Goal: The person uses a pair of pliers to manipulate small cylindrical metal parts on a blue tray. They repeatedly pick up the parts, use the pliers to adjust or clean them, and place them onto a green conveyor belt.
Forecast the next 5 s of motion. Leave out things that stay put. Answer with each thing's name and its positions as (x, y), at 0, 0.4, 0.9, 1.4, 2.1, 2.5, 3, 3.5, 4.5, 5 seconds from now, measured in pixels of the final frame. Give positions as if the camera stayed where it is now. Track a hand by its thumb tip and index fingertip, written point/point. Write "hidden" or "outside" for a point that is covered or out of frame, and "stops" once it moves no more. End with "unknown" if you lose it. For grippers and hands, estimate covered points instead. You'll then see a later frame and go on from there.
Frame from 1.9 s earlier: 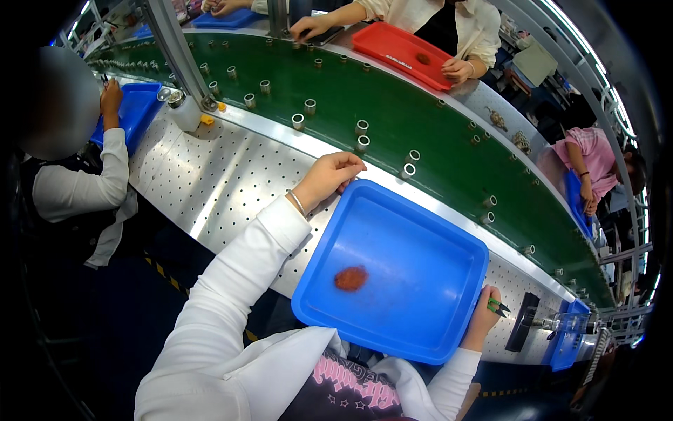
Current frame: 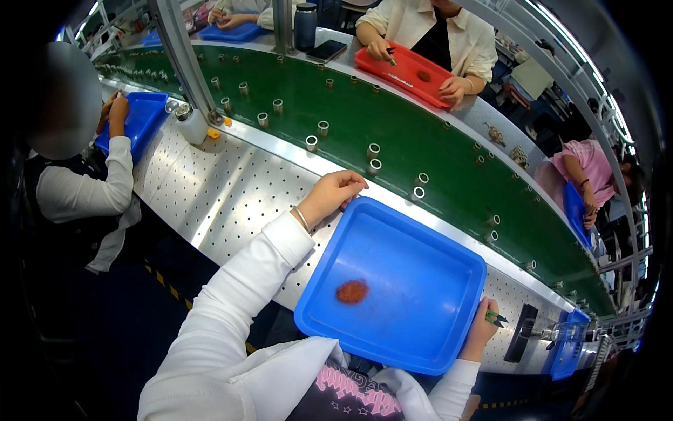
left hand: (363, 187)/(367, 189) (362, 187)/(367, 189) (364, 188)/(367, 190) (361, 188)/(366, 189) (368, 201)/(370, 195) (366, 179)/(363, 180) (367, 186)/(370, 186) (362, 183)/(365, 185) stops

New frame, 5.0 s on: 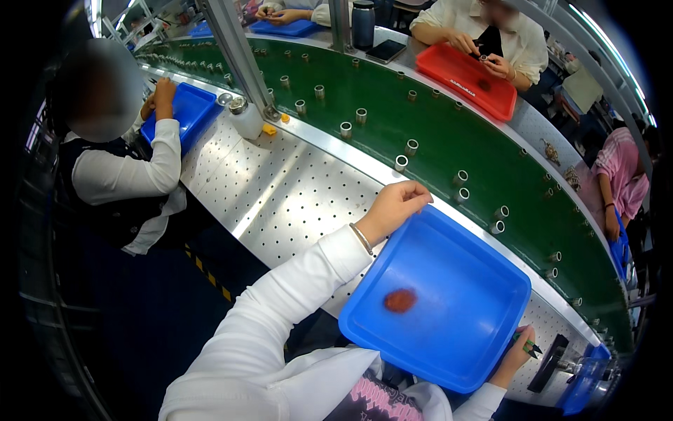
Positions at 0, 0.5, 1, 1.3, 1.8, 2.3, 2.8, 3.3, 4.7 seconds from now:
left hand: (428, 200)/(431, 202) (425, 197)/(427, 200) (426, 199)/(429, 200) (427, 199)/(430, 201) (426, 200)/(430, 201) (427, 201)/(431, 202) (375, 157)/(379, 157) (299, 94)/(302, 92) (395, 119)/(382, 131)

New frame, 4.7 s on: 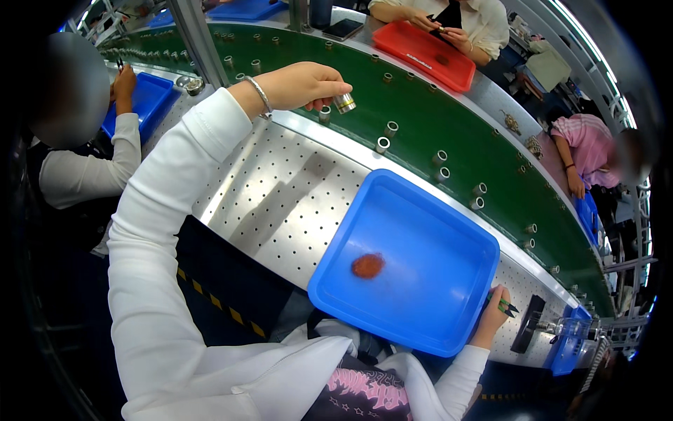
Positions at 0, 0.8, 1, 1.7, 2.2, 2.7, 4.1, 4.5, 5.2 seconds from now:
green-handled snips: (506, 307) (504, 304) (513, 311) (457, 300) (461, 303) (474, 302) (517, 226) (540, 231) (457, 302)
metal cylinder with yellow band: (344, 102) (391, 167) (405, 183) (431, 277) (436, 276) (432, 279) (515, 228) stops
metal cylinder with yellow band: (531, 228) (531, 228) (531, 228) (531, 228) (531, 228) (531, 228) (531, 228) (482, 243) (385, 264)
left hand: (351, 87)/(339, 100) (413, 158)/(381, 162) (428, 177)/(395, 179) (454, 274)/(432, 275) (433, 281)/(440, 260) (433, 283)/(439, 262) (354, 242)/(370, 220) (367, 244)/(381, 221) (415, 294)/(423, 266)
right hand: (501, 286)/(491, 295) (498, 284)/(489, 291) (511, 291)/(505, 288) (425, 295)/(441, 266) (428, 294)/(445, 269) (449, 290)/(446, 272) (514, 219)/(516, 216) (539, 230)/(542, 229) (437, 287)/(438, 281)

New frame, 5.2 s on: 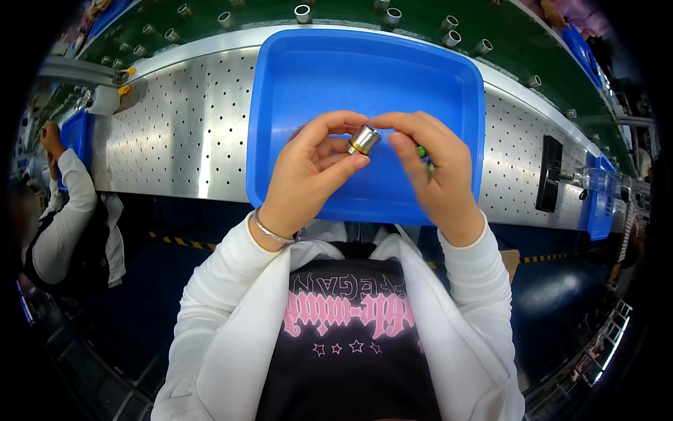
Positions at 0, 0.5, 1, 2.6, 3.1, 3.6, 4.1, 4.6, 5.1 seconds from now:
green-handled snips: (425, 157) (446, 163) (452, 164) (434, 162) (455, 154) (453, 163) (442, 165) (425, 118) (387, 147)
metal cylinder with yellow band: (364, 140) (357, 134) (354, 134) (383, 171) (371, 148) (373, 139) (376, 139) (373, 134) (360, 120)
left hand: (363, 161)/(360, 121) (341, 148)/(348, 121) (348, 152)/(353, 119) (369, 183)/(372, 123) (361, 161)/(367, 127) (352, 158)/(360, 122) (355, 159)/(362, 124) (354, 154)/(361, 120) (336, 137)/(339, 109)
right hand: (385, 143)/(382, 134) (385, 157)/(381, 155) (395, 153)/(392, 150) (394, 165)/(389, 152) (405, 148)/(416, 147) (397, 147)/(409, 146) (384, 152)/(397, 151) (393, 129)/(398, 107) (381, 158)/(382, 136)

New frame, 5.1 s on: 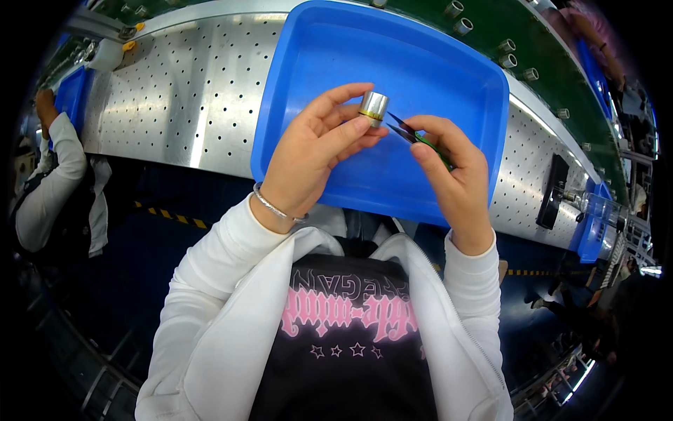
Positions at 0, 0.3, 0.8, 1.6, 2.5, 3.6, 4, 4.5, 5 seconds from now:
green-handled snips: (416, 138) (419, 139) (421, 145) (427, 139) (450, 134) (457, 136) (423, 145) (423, 146) (447, 148)
metal cylinder with yellow band: (372, 108) (374, 111) (381, 117) (381, 116) (389, 123) (389, 137) (373, 112) (382, 118) (384, 122)
left hand: (366, 118)/(369, 89) (370, 122)/(370, 89) (377, 129)/(375, 92) (376, 128)/(377, 93) (376, 125)/(387, 102) (381, 147)/(400, 117) (380, 133)/(376, 91) (390, 144)/(384, 93) (392, 152)/(388, 99)
right hand: (409, 149)/(412, 125) (409, 149)/(416, 130) (413, 150)/(415, 137) (397, 149)/(409, 132) (428, 131)/(430, 125) (435, 131)/(441, 118) (412, 151)/(421, 135) (413, 151)/(417, 140) (422, 149)/(427, 133)

